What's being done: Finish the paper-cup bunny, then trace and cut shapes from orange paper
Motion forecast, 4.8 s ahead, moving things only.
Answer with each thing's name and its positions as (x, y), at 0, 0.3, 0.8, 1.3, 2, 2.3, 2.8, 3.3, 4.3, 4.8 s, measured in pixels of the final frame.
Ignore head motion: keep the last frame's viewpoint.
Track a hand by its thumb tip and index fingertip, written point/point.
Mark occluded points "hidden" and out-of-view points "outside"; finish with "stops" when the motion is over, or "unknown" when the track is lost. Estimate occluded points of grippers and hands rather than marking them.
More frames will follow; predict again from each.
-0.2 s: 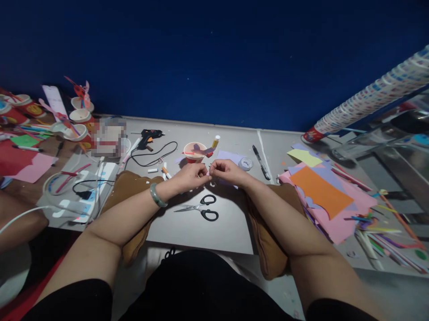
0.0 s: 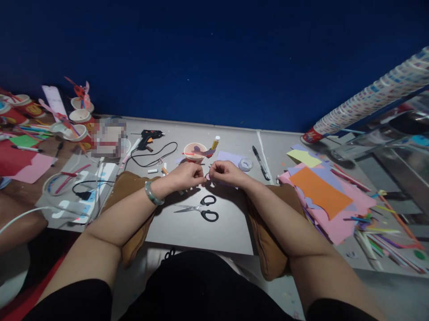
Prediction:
red paper cup with purple bunny: (194, 152) (194, 152) (198, 155) (197, 156) (204, 156) (206, 156) (205, 155) (204, 153) (198, 154) (196, 154)
small purple-pink paper bunny paw: (207, 177) (197, 167) hidden hidden hidden hidden hidden hidden hidden hidden
left hand: (205, 181)/(199, 183) (196, 169)/(186, 166) (200, 156)/(201, 153) (196, 150)/(197, 150) (200, 154)/(204, 153) (199, 154)/(202, 153) (197, 153)/(202, 152) (198, 153)/(202, 152) (193, 155)/(200, 155) (195, 152)/(196, 147)
right hand: (208, 176)/(212, 176) (209, 178)/(214, 178) (204, 170)/(211, 145) (193, 169)/(197, 154) (199, 166)/(200, 152) (200, 167)/(201, 150) (201, 165)/(203, 149) (200, 165)/(203, 148) (194, 170)/(198, 158) (194, 169)/(198, 157)

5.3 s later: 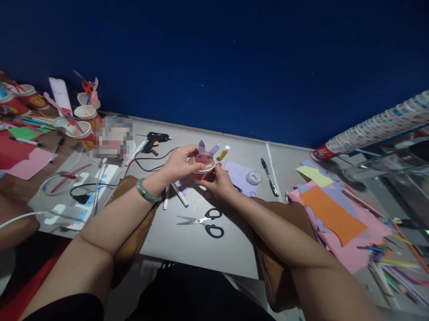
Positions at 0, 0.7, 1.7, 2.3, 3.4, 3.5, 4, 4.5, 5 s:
red paper cup with purple bunny: (205, 167) (201, 166) (200, 160) (200, 156) stops
yellow glue stick: (223, 153) (223, 153) (223, 153) (223, 153) (223, 153) (223, 153) (223, 153) (224, 152) (239, 162)
small purple-pink paper bunny paw: (217, 196) (217, 196) (217, 196) (217, 196) (217, 191) (219, 187) (219, 186) (220, 189) (219, 184)
left hand: (203, 165)/(202, 158) (187, 157)/(192, 139) (184, 151)/(187, 135) (181, 147)/(183, 132) (217, 187)/(217, 194) (220, 183)/(220, 193) (219, 188)/(216, 190) (221, 192)/(217, 192) (224, 187)/(216, 185)
right hand: (196, 181)/(202, 167) (194, 179)/(198, 162) (193, 171)/(207, 149) (208, 174)/(215, 150) (225, 183)/(224, 186) (226, 187)/(223, 189) (222, 193)/(217, 191) (219, 156)/(225, 152) (229, 160)/(232, 162)

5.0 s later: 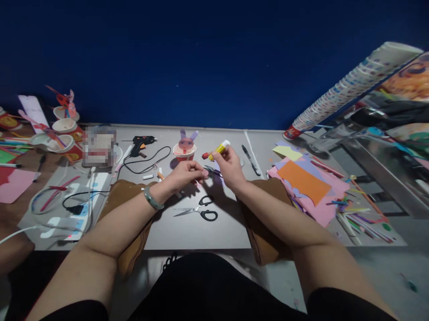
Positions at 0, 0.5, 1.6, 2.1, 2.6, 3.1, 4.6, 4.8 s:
yellow glue stick: (220, 150) (220, 160) (217, 168) (217, 171) (216, 171) (220, 168) (213, 173) (216, 170)
left hand: (211, 173)/(204, 173) (205, 165)/(201, 165) (207, 168)/(207, 166) (206, 169)/(206, 170) stops
right hand: (211, 149)/(215, 152) (218, 163)/(214, 157) (211, 172)/(211, 167) (210, 172)/(210, 168) (210, 174)/(209, 169) (213, 171)/(212, 168) (208, 175)/(207, 172) (211, 171)/(210, 169)

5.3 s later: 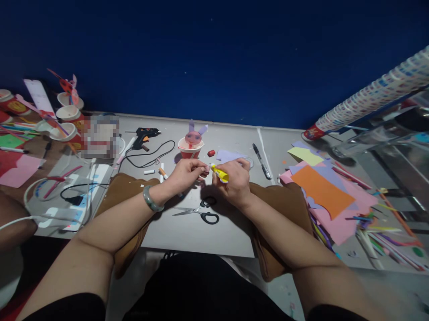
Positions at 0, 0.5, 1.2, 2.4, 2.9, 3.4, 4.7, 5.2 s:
yellow glue stick: (220, 173) (223, 172) (217, 177) (212, 191) stops
small purple-pink paper bunny paw: (208, 168) (208, 168) (205, 167) (207, 168) (208, 174) (209, 172) (211, 166) (207, 147)
left hand: (206, 168)/(210, 170) (206, 167)/(210, 170) (205, 168)/(209, 169) (209, 169)/(207, 170) (210, 177)/(206, 178) (209, 173)/(208, 174) (209, 162)/(197, 159) (194, 157)/(181, 131)
right hand: (215, 172)/(214, 170) (217, 171)/(216, 169) (212, 176)/(211, 173) (215, 169)/(215, 167) (213, 175)/(207, 175) (212, 169)/(213, 171) (209, 166)/(214, 169) (203, 148)/(211, 149)

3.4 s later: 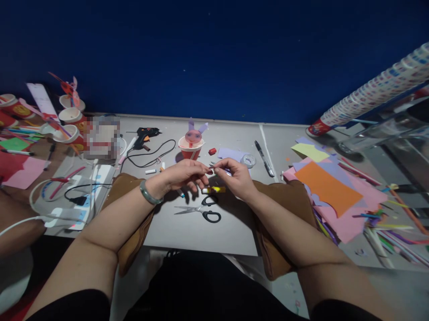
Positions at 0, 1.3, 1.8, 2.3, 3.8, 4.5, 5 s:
small purple-pink paper bunny paw: (210, 170) (211, 165) (208, 145) (205, 145) (206, 144) stops
left hand: (210, 171)/(209, 173) (209, 160)/(198, 158) (195, 156)/(182, 130) (196, 152)/(190, 135) (198, 151)/(192, 140) stops
right hand: (213, 167)/(214, 170) (209, 165)/(215, 168) (204, 147)/(212, 147) (203, 147)/(209, 147) (202, 147)/(208, 148) (208, 148)/(207, 144) (263, 155)/(264, 152)

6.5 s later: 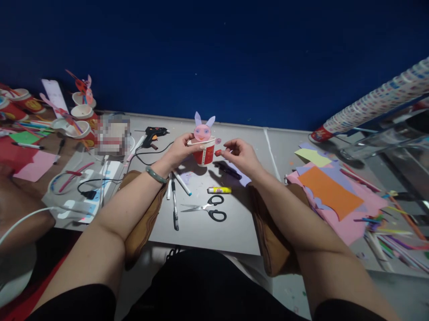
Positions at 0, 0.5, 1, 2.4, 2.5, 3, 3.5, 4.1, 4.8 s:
small purple-pink paper bunny paw: (219, 141) (221, 149) stops
left hand: (206, 146)/(201, 139) (210, 154)/(204, 144) stops

